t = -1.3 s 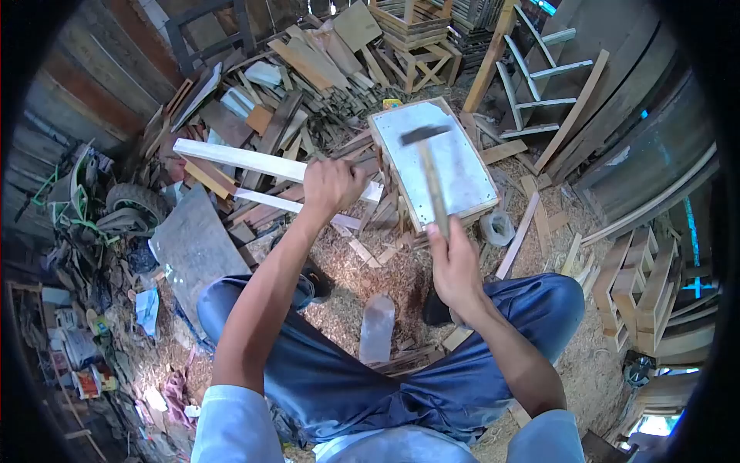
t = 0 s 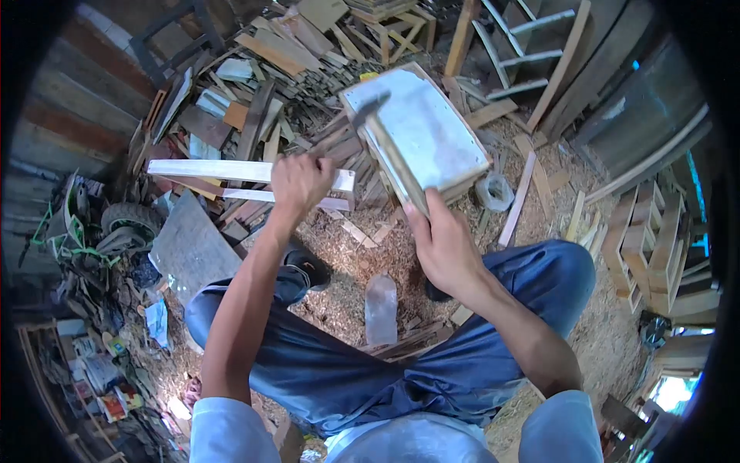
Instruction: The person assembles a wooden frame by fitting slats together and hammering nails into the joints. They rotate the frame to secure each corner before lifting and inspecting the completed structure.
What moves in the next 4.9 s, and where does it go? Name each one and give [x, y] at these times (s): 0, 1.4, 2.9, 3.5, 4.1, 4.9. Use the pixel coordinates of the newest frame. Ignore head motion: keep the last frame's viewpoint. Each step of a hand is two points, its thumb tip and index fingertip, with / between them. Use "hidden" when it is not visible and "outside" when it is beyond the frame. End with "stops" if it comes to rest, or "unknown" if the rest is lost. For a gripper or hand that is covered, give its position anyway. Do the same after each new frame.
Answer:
wooden-handled hammer: [399, 164] [358, 153] [419, 135] [449, 147] [474, 164] [472, 191]
pale rectangular wooden frame: [252, 185] [270, 188] [333, 176] [320, 181] [327, 121] [338, 105]
left hand: [323, 158]/[319, 163] [349, 201]/[351, 173] [341, 149]/[336, 130] [382, 181]/[371, 161] [378, 184]/[384, 161] [378, 177]/[388, 162]
right hand: [409, 212]/[419, 210] [358, 200]/[369, 179] [370, 145]/[406, 148] [425, 143]/[435, 148] [467, 168]/[475, 172] [475, 212]/[484, 208]

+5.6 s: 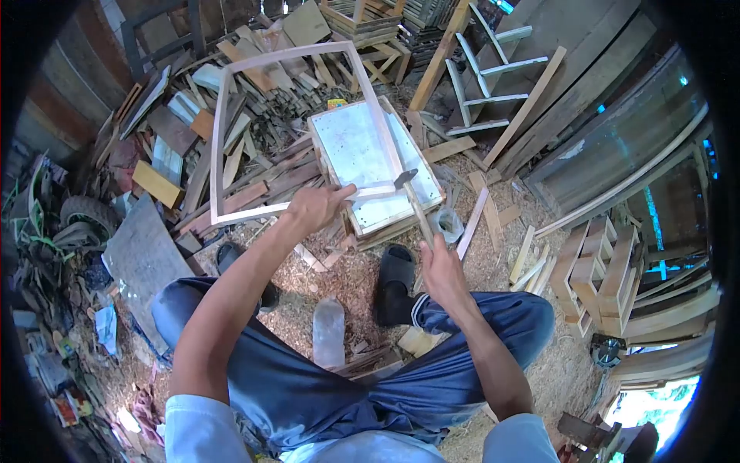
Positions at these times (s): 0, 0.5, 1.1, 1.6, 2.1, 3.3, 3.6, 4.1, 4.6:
wooden-handled hammer: [423, 222] [443, 193] [413, 177] [363, 178] [341, 210] [334, 189] [335, 188] [331, 188] [343, 191]
pale rectangular wooden frame: [301, 132] [311, 133] [302, 132] [261, 133] [239, 166] [209, 222] [219, 211] [218, 213] [248, 206]
left hand: [347, 202]/[350, 189] [350, 199]/[348, 185] [331, 197]/[332, 186] [318, 184]/[322, 174] [302, 207]/[304, 202] [230, 179]/[220, 177] [240, 176]/[236, 177] [295, 226]/[309, 193] [302, 220]/[309, 190]
right hand: [425, 241]/[433, 245] [424, 198]/[432, 195] [374, 175]/[391, 166] [329, 211]/[351, 187] [315, 238]/[335, 218] [311, 219]/[329, 202] [312, 211]/[330, 194] [311, 221]/[328, 201] [316, 216]/[333, 195]

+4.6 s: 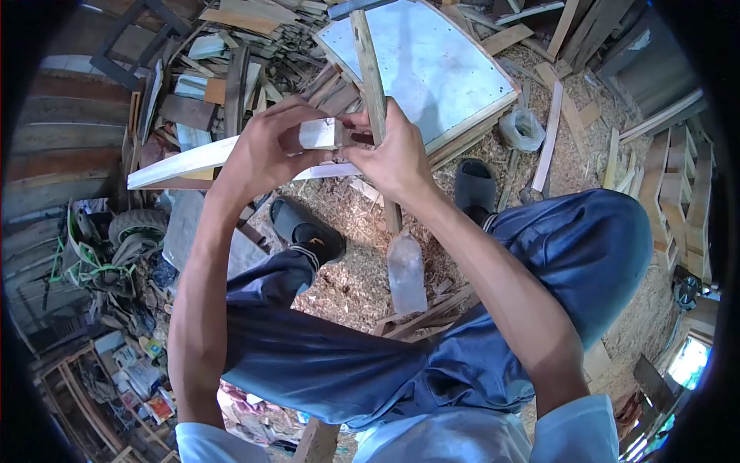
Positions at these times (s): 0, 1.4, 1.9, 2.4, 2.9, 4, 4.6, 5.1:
wooden-handled hammer: [376, 106] [386, 99] [381, 98] [388, 103] [386, 195] [388, 145] [388, 156] [380, 129]
pale rectangular wooden frame: [249, 166] [269, 147] [266, 151] [260, 145] [254, 148] [223, 167] stops
left hand: [325, 160]/[323, 118] [330, 141]/[327, 105] [329, 145]/[327, 107] [332, 137]/[328, 102] [335, 128]/[329, 97] [329, 137]/[317, 106] [326, 147]/[316, 110] [329, 147]/[317, 112]
right hand: [347, 149]/[363, 115] [348, 133]/[366, 111] [343, 137]/[363, 112] [352, 130]/[372, 129] [377, 197]/[370, 219] [394, 174]/[417, 170] [394, 189]/[413, 183] [386, 170]/[411, 173]

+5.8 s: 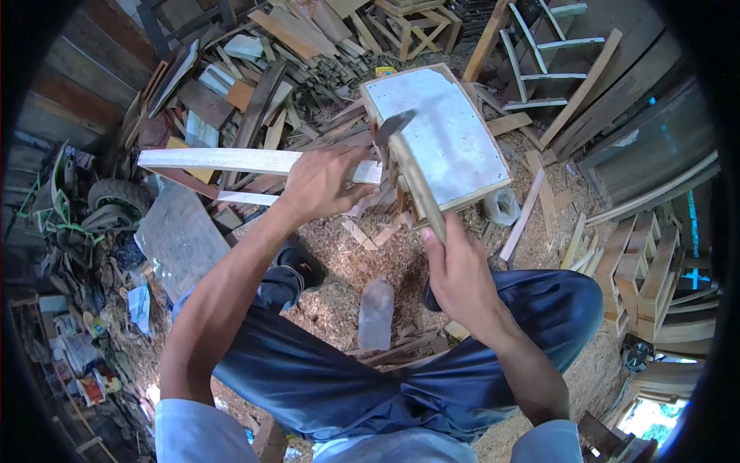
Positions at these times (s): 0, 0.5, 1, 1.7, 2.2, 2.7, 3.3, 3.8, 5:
wooden-handled hammer: [428, 203] [426, 208] [426, 211] [419, 213] [443, 182] [418, 216] [439, 180] [418, 219] [414, 217]
left hand: [367, 191]/[359, 160] [369, 187]/[363, 146] [371, 192]/[353, 159] [367, 193]/[351, 161] [365, 195]/[347, 166] [369, 196]/[352, 163] [367, 198]/[351, 164] stops

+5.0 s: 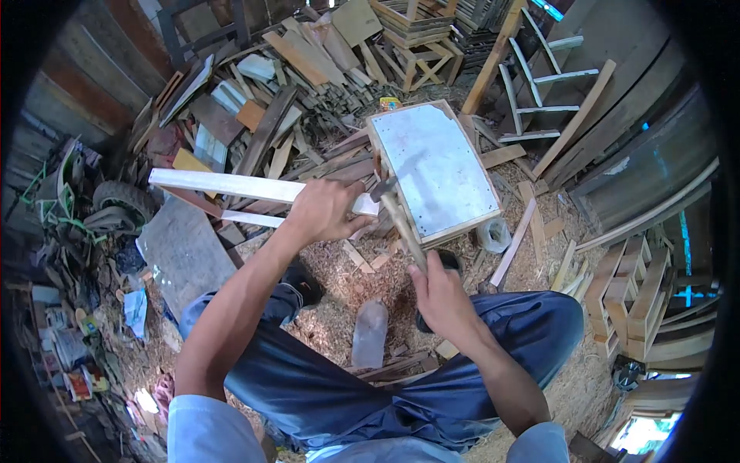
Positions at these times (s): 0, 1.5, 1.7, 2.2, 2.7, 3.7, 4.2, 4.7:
wooden-handled hammer: [412, 243] [447, 208] [423, 236] [431, 215] [416, 229] [438, 219] [420, 228] [459, 218]
left hand: [370, 223]/[353, 193] [381, 205]/[359, 179] [382, 203]/[357, 178] [377, 206]/[361, 173] [378, 207]/[357, 179] stops
right hand: [417, 264]/[427, 268] [443, 262]/[437, 248] [431, 270]/[438, 266] [435, 261]/[444, 255] [423, 264]/[434, 267] [426, 262]/[435, 264] [426, 266]/[434, 269] [441, 260]/[447, 262]

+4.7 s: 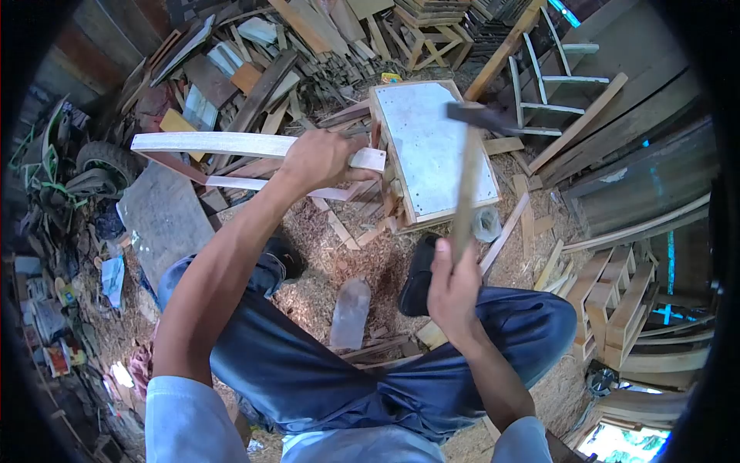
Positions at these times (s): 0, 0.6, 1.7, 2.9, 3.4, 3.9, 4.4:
wooden-handled hammer: [465, 199] [445, 188] [448, 190] [391, 88] [398, 81] [387, 91] [397, 90]
pale rectangular wooden frame: [260, 164] [261, 164] [263, 165] [282, 148] [284, 158] [270, 164] [280, 160]
left hand: [374, 180]/[352, 148] [373, 178]/[353, 148] [368, 179]/[350, 147] [350, 142]/[340, 106] [331, 102]/[326, 67] [313, 104]/[305, 74] [322, 102]/[316, 69]
right hand: [442, 241]/[447, 244] [434, 240]/[441, 239] [437, 236]/[443, 236] [381, 128]/[387, 113] [334, 106]/[365, 98] [328, 105]/[357, 101] [340, 103]/[363, 97]

